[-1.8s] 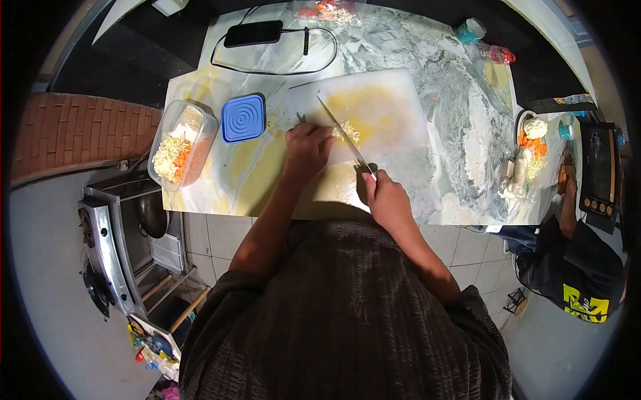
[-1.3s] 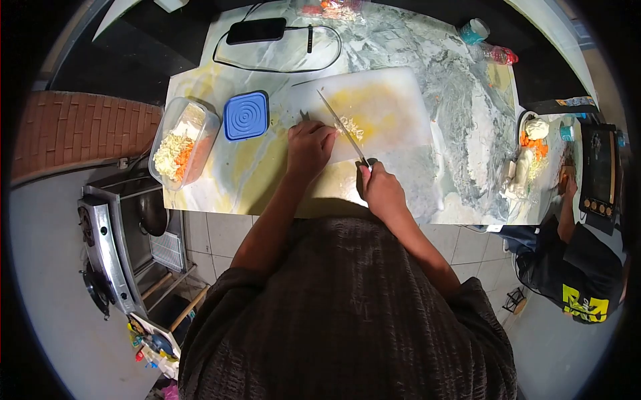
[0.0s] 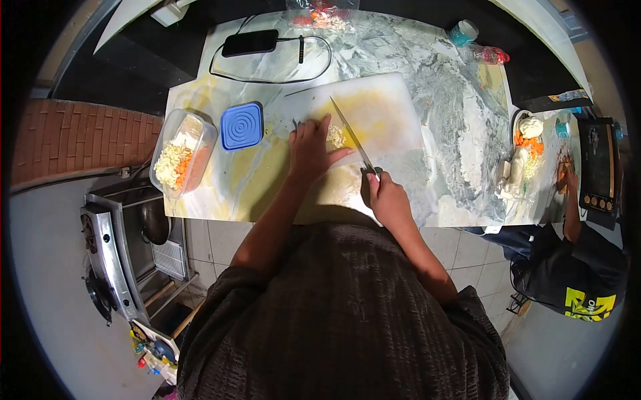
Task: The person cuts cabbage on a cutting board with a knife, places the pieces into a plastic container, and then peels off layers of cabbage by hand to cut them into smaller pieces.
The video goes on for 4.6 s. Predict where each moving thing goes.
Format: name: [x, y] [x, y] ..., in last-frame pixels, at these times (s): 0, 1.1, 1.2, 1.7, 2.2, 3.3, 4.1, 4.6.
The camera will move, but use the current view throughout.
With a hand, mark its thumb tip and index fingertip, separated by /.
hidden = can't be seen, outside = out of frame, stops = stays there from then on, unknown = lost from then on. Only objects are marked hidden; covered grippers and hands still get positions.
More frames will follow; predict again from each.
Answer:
large kitchen knife: [360, 148] [348, 133] [337, 130] [253, 140] [251, 139] [359, 140] [366, 146] [351, 147]
handful of chopped cabbage: [335, 136] [297, 123] [276, 124] [152, 160] [153, 159] hidden hidden hidden
left hand: [348, 152]/[328, 119] [308, 116]/[306, 122] [287, 112]/[287, 119] [157, 142]/[158, 145] [163, 147]/[163, 144] [317, 126]/[310, 123] [319, 132]/[316, 129] [317, 144]/[319, 132]
right hand: [371, 175]/[378, 183] [362, 160]/[373, 171] [351, 159]/[363, 169] [270, 164]/[290, 170] [267, 164]/[287, 170] [371, 168]/[380, 181] [379, 176]/[384, 186] [368, 172]/[373, 178]

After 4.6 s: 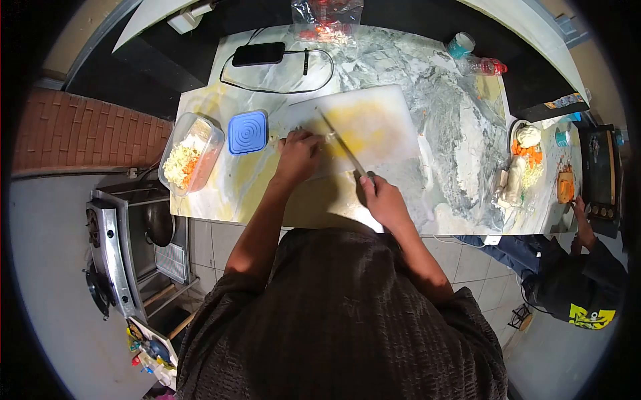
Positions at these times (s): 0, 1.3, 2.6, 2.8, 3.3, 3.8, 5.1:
large kitchen knife: [350, 154] [362, 157] [348, 166] [356, 165] [363, 158] [355, 143] [263, 143]
small pinch of cabbage bits: [329, 136] [329, 136] [325, 146] [325, 145] [324, 149] [310, 147] [170, 152]
left hand: [318, 151]/[320, 140] [310, 150]/[313, 143] [320, 158]/[321, 141] [326, 155]/[325, 138] [326, 146]/[325, 144] [317, 145]/[317, 143] [174, 145]/[175, 142]
right hand: [364, 178]/[370, 185] [374, 181]/[382, 191] [362, 188]/[368, 206] [371, 189]/[373, 203] [377, 180]/[380, 197] [368, 167]/[374, 185] [277, 165]/[295, 182]

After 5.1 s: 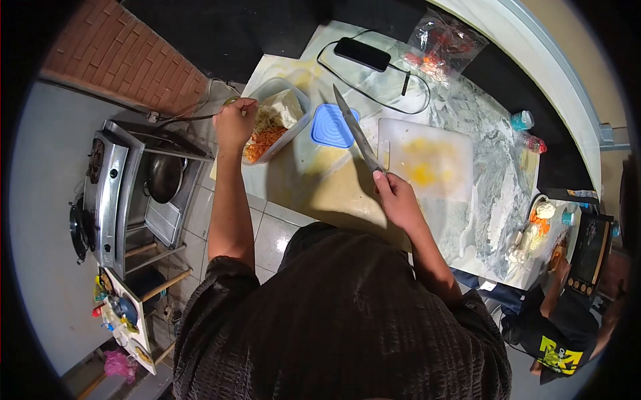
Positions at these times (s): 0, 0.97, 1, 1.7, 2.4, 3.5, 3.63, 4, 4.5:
large kitchen knife: [363, 145] [442, 182] [441, 181] [441, 165] [445, 173] stops
cabbage wedge: [283, 107] [283, 107] [283, 107] [283, 107] [276, 106] [278, 110] [274, 106] [323, 116] [413, 165]
left hand: [254, 105]/[253, 102] [386, 137]/[382, 134] [387, 137]/[383, 135] [353, 142]/[349, 140] [238, 122]/[236, 116] [241, 118]/[240, 116] [242, 116]/[241, 114] [268, 107]/[268, 101] [380, 150]/[379, 143]
right hand: [376, 174]/[381, 194] [447, 212]/[446, 216] [447, 212]/[447, 215] [444, 191]/[454, 186] [282, 116]/[285, 93] [277, 126]/[283, 89] [277, 123]/[278, 80] [326, 137]/[327, 105] [409, 185]/[425, 159]

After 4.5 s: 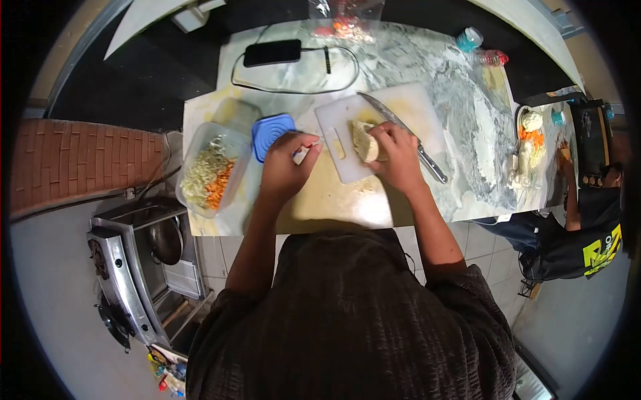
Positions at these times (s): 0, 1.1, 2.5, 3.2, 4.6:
cabbage wedge: [366, 141] [368, 146] [381, 144] [380, 145] [374, 148]
large cabbage leaf: hidden hidden [394, 124] [399, 122] [415, 121]
left hand: [318, 148]/[314, 141] [360, 160]/[359, 150] [379, 164]/[376, 136] [377, 166]/[369, 130] [382, 166]/[363, 131]
right hand: [370, 164]/[372, 132] [377, 161]/[378, 153] [403, 135]/[406, 125] [405, 137]/[415, 116] [410, 128]/[431, 106]

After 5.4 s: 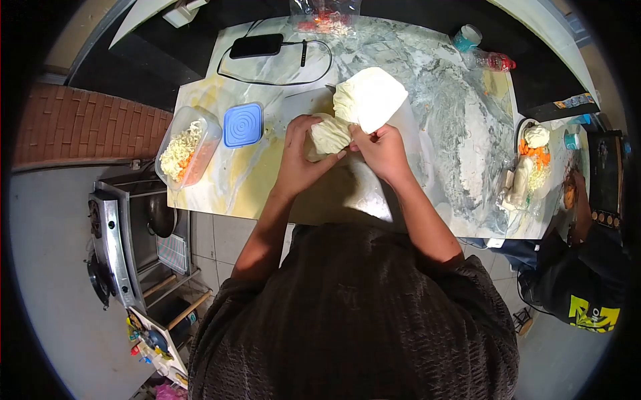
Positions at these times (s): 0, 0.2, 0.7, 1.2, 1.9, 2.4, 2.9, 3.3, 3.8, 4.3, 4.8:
cabbage wedge: [329, 136] [331, 132] [340, 120] [348, 127] [343, 133] [336, 131] [335, 133] [339, 132] stops
large cabbage leaf: [370, 98] [367, 100] [387, 95] [384, 101] [396, 107] [371, 103] [362, 95] [361, 94] [356, 95] [367, 87] [363, 92]
left hand: [338, 154]/[320, 117] [337, 153]/[325, 117] [337, 145]/[311, 97] [336, 153]/[319, 118] [348, 154]/[339, 121] [340, 151]/[331, 120] [336, 148]/[329, 117] [344, 151]/[334, 121] [345, 151]/[332, 119] [341, 154]/[332, 122] [345, 151]/[337, 121]
right hand: [351, 128]/[350, 137] [353, 128]/[354, 136] [362, 116]/[360, 120] [369, 125]/[372, 122] [367, 124]/[369, 120] [353, 137]/[354, 129] [352, 136]/[353, 127] [356, 132]/[362, 128] [357, 127]/[363, 128] [352, 127]/[362, 133] [356, 119]/[354, 120]

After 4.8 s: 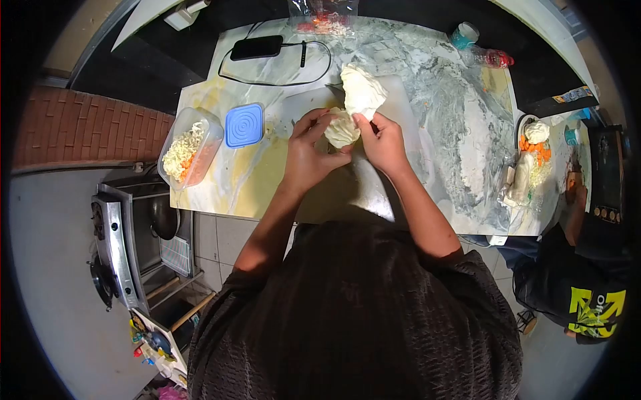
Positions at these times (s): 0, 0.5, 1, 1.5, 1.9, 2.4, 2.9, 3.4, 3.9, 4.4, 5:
cabbage wedge: [340, 129] [340, 125] [341, 125] [320, 123] [294, 117] [280, 119] [261, 124] [188, 135] [199, 133] stops
large cabbage leaf: [363, 91] [368, 90] [380, 91] [402, 90] [360, 105] [373, 99] [373, 99] [373, 99] [373, 99] [373, 99] [382, 99]
left hand: [345, 149]/[336, 119] [341, 146]/[335, 113] [340, 146]/[333, 114] [322, 142]/[311, 111] [297, 134]/[281, 105] [277, 134]/[263, 112] [254, 136]/[241, 115] [183, 143]/[169, 129] [196, 122]/[185, 114] [287, 138]/[285, 123] [321, 160]/[319, 129]
right hand: [356, 116]/[354, 118] [354, 115]/[356, 120] [365, 100]/[359, 112] [379, 94]/[371, 100] [356, 125]/[367, 129] [340, 134]/[353, 122] [291, 139]/[298, 122] [258, 146]/[262, 136] [334, 139]/[344, 131] [377, 142]/[385, 144] [410, 128]/[411, 118]

